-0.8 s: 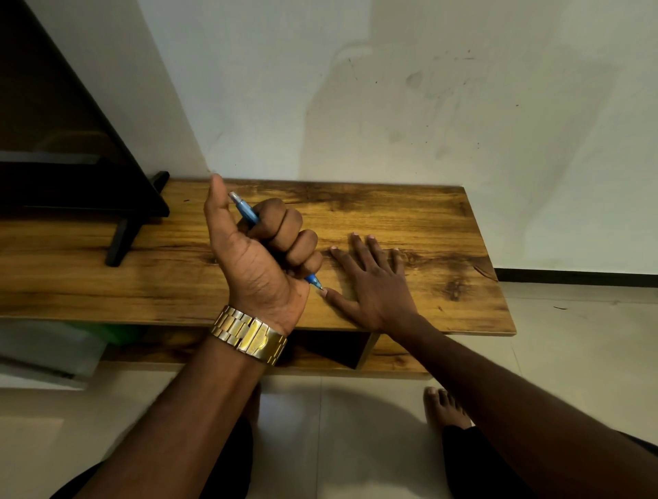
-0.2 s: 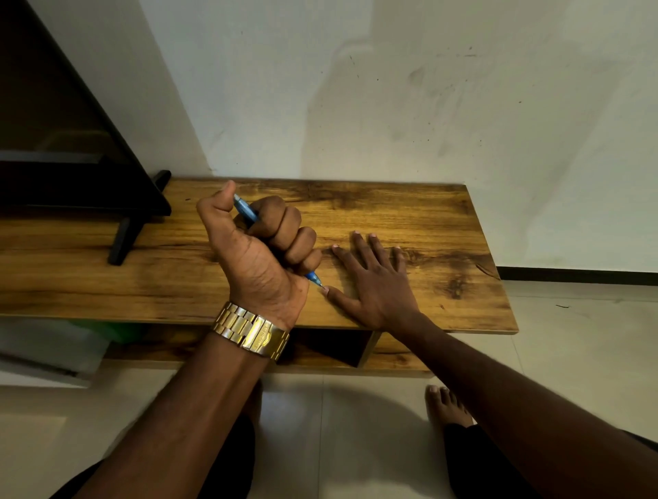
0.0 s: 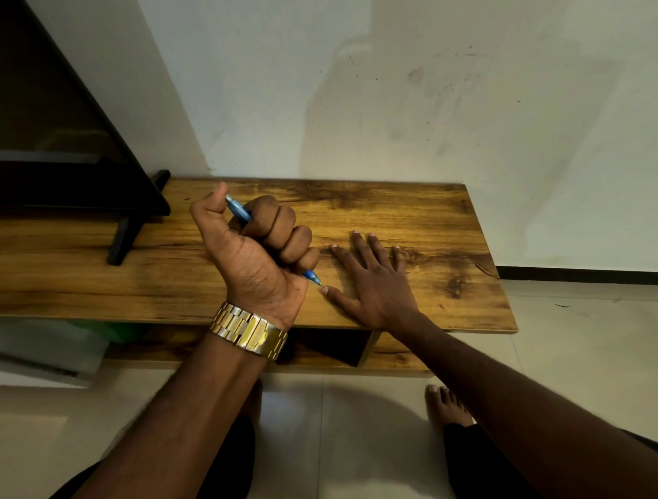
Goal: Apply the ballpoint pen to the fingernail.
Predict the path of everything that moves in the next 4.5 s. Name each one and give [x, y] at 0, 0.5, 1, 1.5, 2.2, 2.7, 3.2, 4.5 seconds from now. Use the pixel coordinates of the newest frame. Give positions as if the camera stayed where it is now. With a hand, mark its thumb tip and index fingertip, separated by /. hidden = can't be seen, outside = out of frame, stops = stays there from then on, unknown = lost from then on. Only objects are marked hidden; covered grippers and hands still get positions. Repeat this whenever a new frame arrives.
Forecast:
blue ballpoint pen: [272, 240] [272, 239] [275, 240] [274, 240] [253, 243] [257, 240] [264, 244] [270, 248]
left hand: [222, 185]/[250, 240] [223, 183]/[250, 240] [222, 186]/[254, 242] [226, 187]/[253, 241] [198, 206]/[229, 244] [200, 207]/[230, 242] [209, 211]/[239, 244] [214, 212]/[245, 248]
right hand: [324, 285]/[336, 241] [325, 286]/[337, 242] [326, 285]/[337, 242] [325, 285]/[337, 242] [336, 282]/[344, 248] [360, 266]/[375, 330] [344, 279]/[362, 339] [337, 278]/[354, 339]

